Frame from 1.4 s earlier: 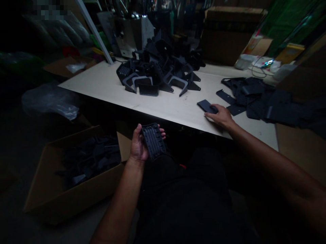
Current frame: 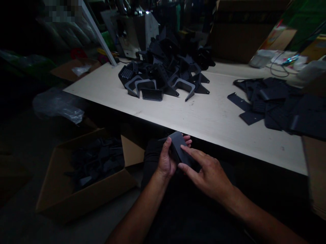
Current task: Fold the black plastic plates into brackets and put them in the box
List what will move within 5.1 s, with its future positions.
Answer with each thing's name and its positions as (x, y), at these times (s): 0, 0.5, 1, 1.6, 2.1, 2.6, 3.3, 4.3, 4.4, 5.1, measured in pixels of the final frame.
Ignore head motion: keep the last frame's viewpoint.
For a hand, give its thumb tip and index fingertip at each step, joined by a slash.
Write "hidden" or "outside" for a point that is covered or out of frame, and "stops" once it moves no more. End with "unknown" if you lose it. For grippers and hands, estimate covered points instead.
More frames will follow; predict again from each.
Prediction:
black ribbed plastic bracket: (174, 152) (171, 153) (171, 152) (171, 151) (172, 147) (179, 150) (184, 162) (193, 154) (187, 149) (189, 146)
black plastic keyhole plate: (181, 148) (181, 149) (180, 149) (179, 149) (180, 153) (184, 157) (191, 164) (195, 153) (189, 147) (188, 151)
left hand: (168, 136)/(182, 135) (162, 135)/(181, 134) (163, 135)/(180, 134) (163, 136)/(181, 134) (167, 138)/(185, 134) (171, 136)/(189, 135) (187, 144)/(187, 148) (184, 144)/(185, 149) (176, 140)/(178, 144) (172, 136)/(182, 147)
right hand: (182, 166)/(180, 148) (185, 167)/(183, 148) (182, 169)/(181, 150) (181, 167)/(180, 150) (184, 156)/(185, 144) (186, 155)/(181, 153) (188, 166)/(190, 166) (198, 134)/(199, 141) (205, 131)/(205, 135) (188, 164)/(191, 167)

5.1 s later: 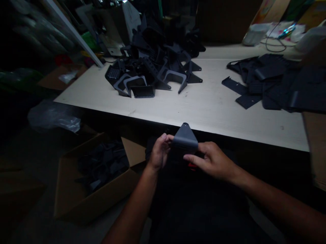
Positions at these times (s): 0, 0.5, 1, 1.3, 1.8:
black ribbed plastic bracket: (184, 139) (184, 148) (181, 150) (177, 150) (188, 160)
black plastic keyhole plate: (184, 144) (185, 151) (182, 153) (181, 156) (191, 160)
left hand: (165, 132)/(177, 141) (182, 139)/(186, 137) (175, 137)/(180, 138) (169, 133)/(175, 136) (176, 142)/(177, 151)
right hand: (185, 158)/(188, 160) (188, 153)/(185, 156) (181, 166)/(179, 151) (190, 151)/(186, 153) (191, 144)/(192, 153)

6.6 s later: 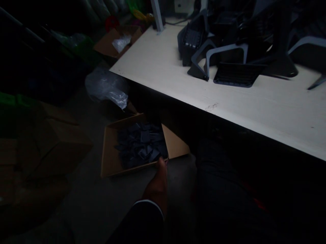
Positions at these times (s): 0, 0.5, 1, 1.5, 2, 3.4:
black ribbed plastic bracket: (237, 75) (237, 75) (237, 75) (237, 75) (253, 76) (261, 84)
left hand: (162, 154)/(161, 155) (169, 163)/(172, 163) (176, 159)/(178, 158) (233, 84)/(225, 70) (261, 74)/(261, 67) (265, 75)/(273, 61)

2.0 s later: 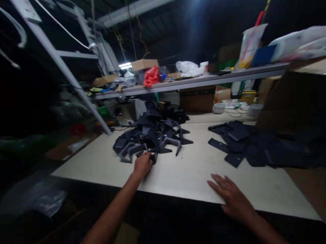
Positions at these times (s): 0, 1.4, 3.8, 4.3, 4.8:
black plastic keyhole plate: hidden hidden (309, 153) (292, 152) (251, 151)
right hand: (229, 204)/(208, 182) (218, 182)/(213, 167) (314, 162)/(321, 148) (295, 152)/(296, 147) (255, 160)/(252, 146)

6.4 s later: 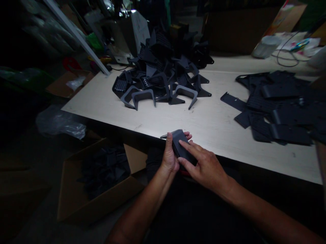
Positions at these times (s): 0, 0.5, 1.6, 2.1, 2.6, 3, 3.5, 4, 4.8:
black ribbed plastic bracket: (174, 144) (182, 142) (189, 159) (194, 160) (184, 138) (187, 147) (190, 152) (189, 153) (188, 154)
black plastic keyhole plate: (183, 146) (188, 152) (192, 160) (197, 160) (186, 136) (187, 157) (191, 157) (190, 157) (191, 161)
left hand: (167, 132)/(184, 133) (179, 139)/(192, 131) (185, 140)/(175, 153) (187, 146)/(178, 156) (173, 137)/(172, 146) (176, 131)/(190, 137) (186, 135)/(187, 136) (184, 136)/(186, 136) (182, 135)/(183, 136)
right hand: (181, 160)/(179, 142) (187, 142)/(183, 140) (194, 146)/(196, 152) (194, 140)/(203, 152) (206, 136)/(201, 141) (189, 167)/(187, 163) (194, 160)/(187, 153) (185, 167)/(186, 144) (199, 158)/(191, 159)

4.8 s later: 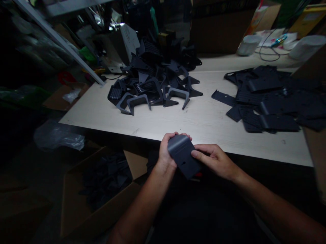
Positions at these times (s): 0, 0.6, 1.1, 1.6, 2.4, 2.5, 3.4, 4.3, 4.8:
black ribbed plastic bracket: (182, 150) (184, 152) (179, 148) (188, 157) (192, 142) (188, 146) (173, 149) hidden hidden
black plastic keyhole plate: (185, 157) (186, 157) (182, 152) (192, 158) (190, 153) (187, 157) (174, 153) hidden hidden
left hand: (175, 133)/(177, 134) (175, 136)/(177, 135) (169, 134)/(170, 134) (171, 138)/(176, 141) (174, 141)/(182, 143) (170, 135)/(182, 140) (167, 138)/(173, 140) (114, 183)/(121, 178) (127, 177)/(132, 176)
right hand: (192, 152)/(186, 155) (190, 148)/(185, 154) (181, 158)/(180, 151) (194, 147)/(191, 151) (194, 145)/(187, 144) (189, 153)/(183, 150) (172, 161)/(173, 150) unknown

